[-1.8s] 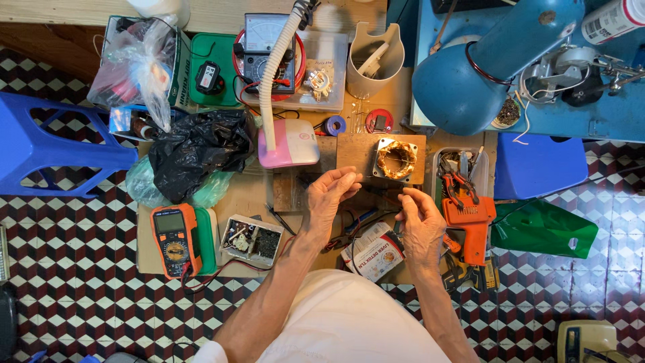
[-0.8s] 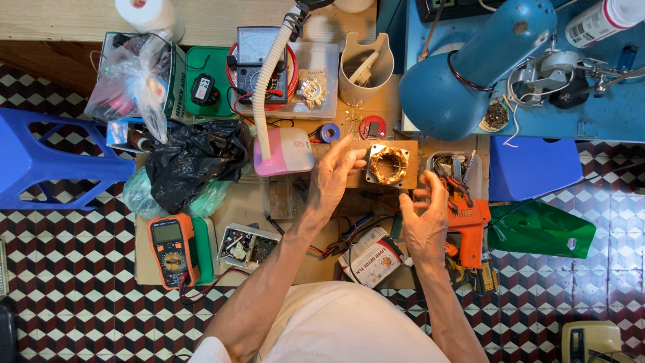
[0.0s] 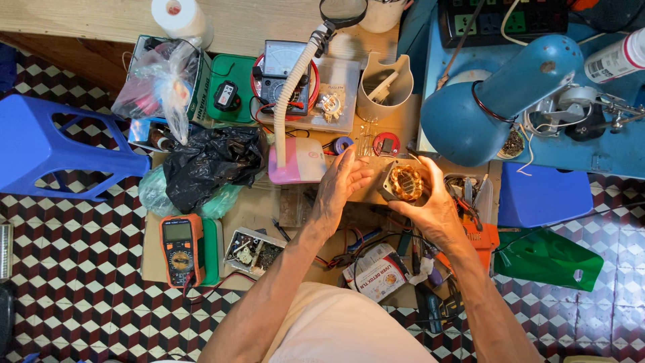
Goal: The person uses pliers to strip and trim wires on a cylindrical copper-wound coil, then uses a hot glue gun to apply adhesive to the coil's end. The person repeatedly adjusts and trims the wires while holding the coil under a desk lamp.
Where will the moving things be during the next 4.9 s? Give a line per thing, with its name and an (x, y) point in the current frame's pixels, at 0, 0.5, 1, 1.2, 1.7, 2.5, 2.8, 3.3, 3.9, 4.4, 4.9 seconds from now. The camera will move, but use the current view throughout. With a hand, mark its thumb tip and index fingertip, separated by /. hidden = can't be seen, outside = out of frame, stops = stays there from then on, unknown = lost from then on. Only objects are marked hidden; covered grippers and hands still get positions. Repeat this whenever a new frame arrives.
copper-wound motor stator coil: (405, 183) (400, 188) (394, 182) (395, 180) (396, 174) (392, 175) (392, 179) (393, 181) (390, 189) (387, 193) (405, 200)
left hand: (346, 153)/(356, 147) (375, 175)/(364, 158) (395, 192)/(383, 163) (398, 192)/(389, 159) (399, 186)/(389, 154) (394, 177)/(384, 162) (391, 175)/(380, 165) (389, 172)/(390, 170) (384, 171)/(386, 186) (388, 174)/(388, 190) (412, 180)/(388, 202)
right hand: (391, 206)/(421, 157) (398, 203)/(424, 171) (397, 203)/(417, 170) (399, 202)/(416, 168) (398, 197)/(416, 163) (396, 190)/(414, 168) (395, 187)/(410, 171) (396, 189)/(410, 177) (396, 194)/(410, 189) (415, 232)/(413, 226) (384, 219)/(437, 164)

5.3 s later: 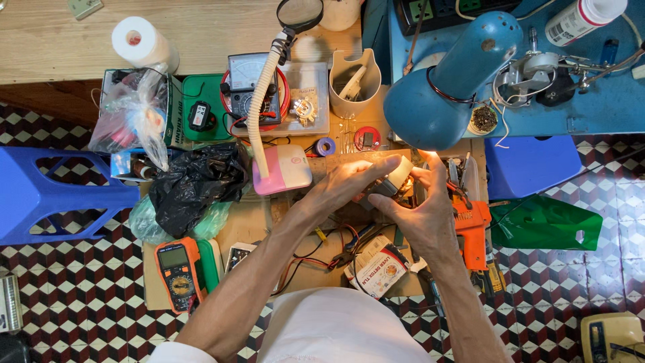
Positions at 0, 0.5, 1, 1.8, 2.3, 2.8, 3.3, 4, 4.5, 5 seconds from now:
copper-wound motor stator coil: (393, 178) (382, 175) (369, 167) (372, 168) (373, 167) (375, 166) (377, 166) (379, 166) (379, 167) (368, 172)
left hand: (386, 165)/(376, 191) (360, 164)/(379, 162) (355, 153)/(370, 156) (363, 155)/(372, 160) (363, 152)/(373, 161) (367, 148)/(374, 165) (371, 148)/(377, 165) (372, 150)/(376, 167) (371, 152)/(376, 159) (357, 155)/(367, 156)
right hand: (372, 203)/(421, 150) (360, 192)/(407, 157) (404, 173)/(415, 154) (403, 174)/(417, 155) (403, 174)/(417, 155) (406, 170)/(412, 158) (411, 172)/(417, 160) (411, 172)/(418, 160) (456, 183)/(463, 172) (466, 257)/(497, 241)

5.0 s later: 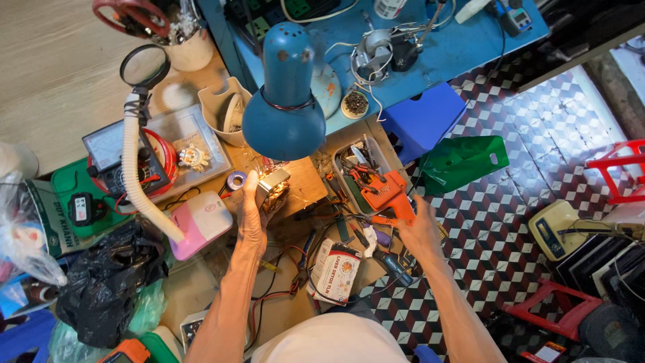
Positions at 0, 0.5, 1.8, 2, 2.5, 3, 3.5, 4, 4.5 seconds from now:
orange soldering gun: (388, 195) (399, 189) (402, 138) (402, 139) (398, 142) (408, 150) stops
right hand: (400, 220)/(418, 195) (402, 213)/(417, 185) (374, 146)/(382, 138) (375, 146)/(382, 143) (372, 148)/(376, 153) (378, 157)/(382, 157) (375, 156)/(378, 160) (374, 150)/(378, 147) (374, 151)/(379, 146)

